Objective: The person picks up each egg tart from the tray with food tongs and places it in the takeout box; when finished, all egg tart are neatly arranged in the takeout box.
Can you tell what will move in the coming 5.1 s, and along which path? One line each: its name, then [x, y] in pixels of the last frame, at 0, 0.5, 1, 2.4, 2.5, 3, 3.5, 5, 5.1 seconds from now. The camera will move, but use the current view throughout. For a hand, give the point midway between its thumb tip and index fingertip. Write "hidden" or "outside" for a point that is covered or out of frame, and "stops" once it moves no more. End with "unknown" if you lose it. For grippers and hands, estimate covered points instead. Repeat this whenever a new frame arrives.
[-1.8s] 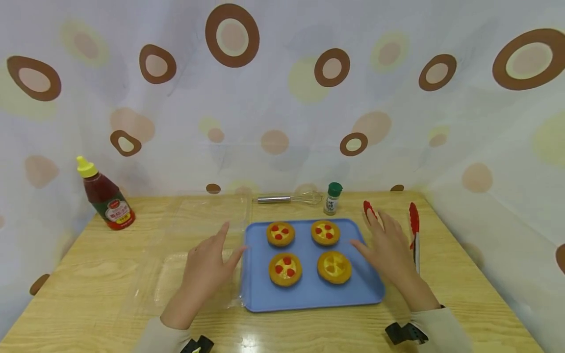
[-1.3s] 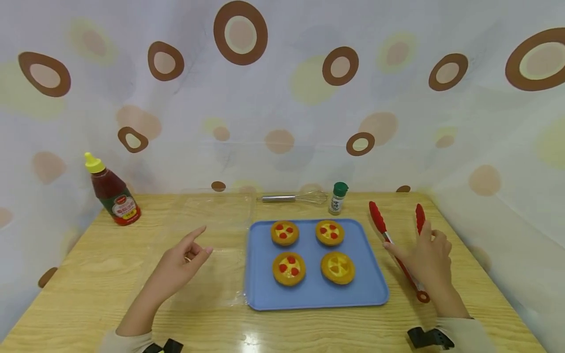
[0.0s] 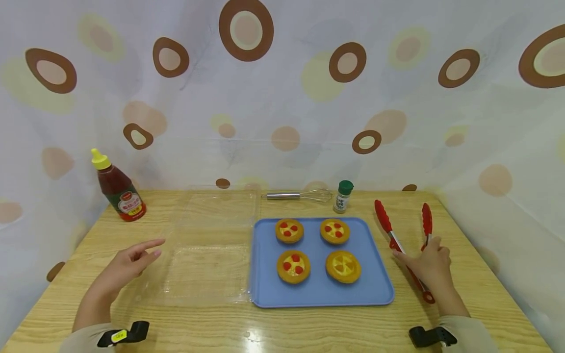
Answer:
red-tipped metal tongs: [399, 247] [398, 246] [396, 243] [387, 231] [380, 231] [344, 238] [324, 241] [316, 242] [317, 242]
right hand: [412, 247] [410, 249] [410, 245] [405, 222] [401, 222] [366, 226] [342, 229] [332, 230] [332, 230]

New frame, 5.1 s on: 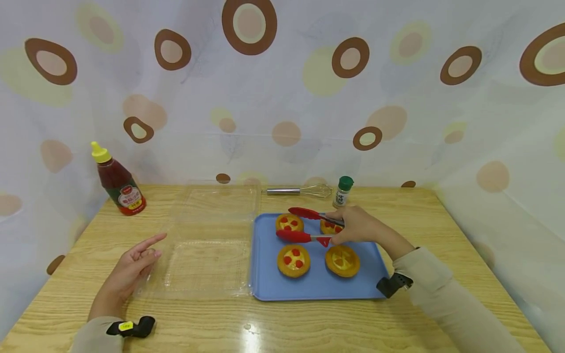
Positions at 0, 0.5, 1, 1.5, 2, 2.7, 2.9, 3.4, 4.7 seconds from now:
red-tipped metal tongs: [319, 237] [319, 237] [321, 233] [315, 234] [291, 241] [243, 254] [234, 257] [220, 259] [230, 257]
egg tart with red topping: [290, 226] [290, 225] [289, 217] [277, 215] [252, 224] [207, 241] [200, 246] [191, 248] [192, 249]
right hand: [332, 226] [332, 228] [336, 226] [329, 226] [307, 233] [261, 240] [253, 244] [238, 245] [251, 240]

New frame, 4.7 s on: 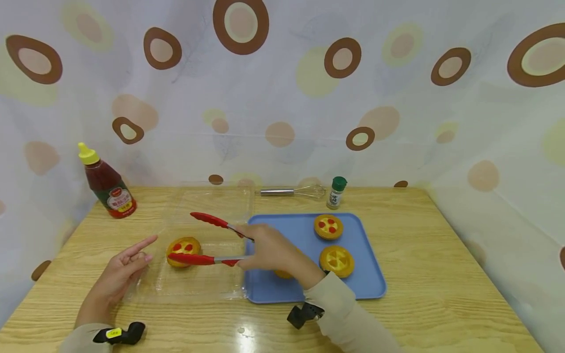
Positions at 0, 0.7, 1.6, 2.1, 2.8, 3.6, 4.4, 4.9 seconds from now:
red-tipped metal tongs: [223, 259] [287, 246] [343, 240] [359, 241] [361, 242] [361, 242] [361, 243] [353, 238]
egg tart with red topping: [328, 227] [328, 227] [328, 227] [328, 227] [328, 227] [329, 226] [329, 224] [317, 218]
right hand: [244, 242] [306, 232] [360, 232] [375, 231] [374, 231] [373, 234] [374, 236] [365, 230]

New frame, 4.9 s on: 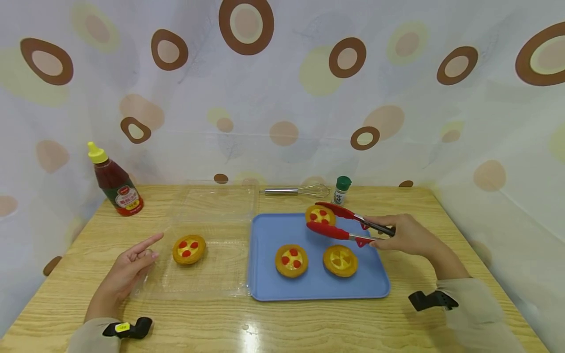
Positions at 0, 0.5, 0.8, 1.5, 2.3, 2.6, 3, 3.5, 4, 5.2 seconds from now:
red-tipped metal tongs: [357, 237] [322, 245] [295, 253] [257, 256] [250, 253] [251, 254] [250, 259] [257, 259] [287, 263] [328, 279]
egg tart with red topping: [320, 218] [279, 228] [251, 241] [223, 246] stops
right hand: [369, 230] [335, 234] [308, 240] [273, 241] [264, 239] [263, 241] [263, 242] [273, 241] [303, 241] [341, 259]

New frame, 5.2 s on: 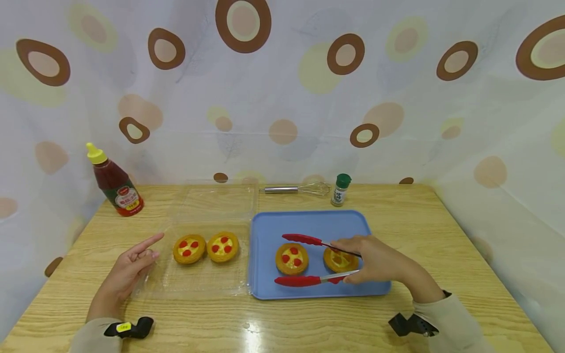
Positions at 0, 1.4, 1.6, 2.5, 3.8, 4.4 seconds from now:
red-tipped metal tongs: [328, 277] [326, 261] [314, 255] [243, 268] [220, 271] [219, 270]
egg tart with red topping: [292, 259] [284, 248] [271, 242] [199, 266] [182, 273] [181, 272]
right hand: [341, 257] [338, 248] [327, 242] [258, 253] [237, 256] [236, 256]

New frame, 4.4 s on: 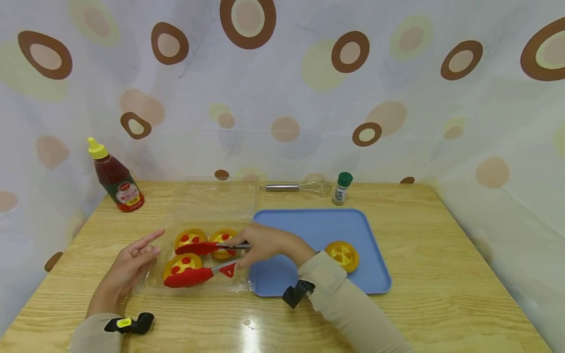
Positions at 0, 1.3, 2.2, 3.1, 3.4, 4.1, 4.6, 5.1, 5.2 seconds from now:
red-tipped metal tongs: [221, 268] [278, 264] [341, 266] [376, 276] [379, 278] [385, 281] stops
right hand: [238, 253] [294, 244] [355, 249] [389, 259] [392, 262] [397, 267] stops

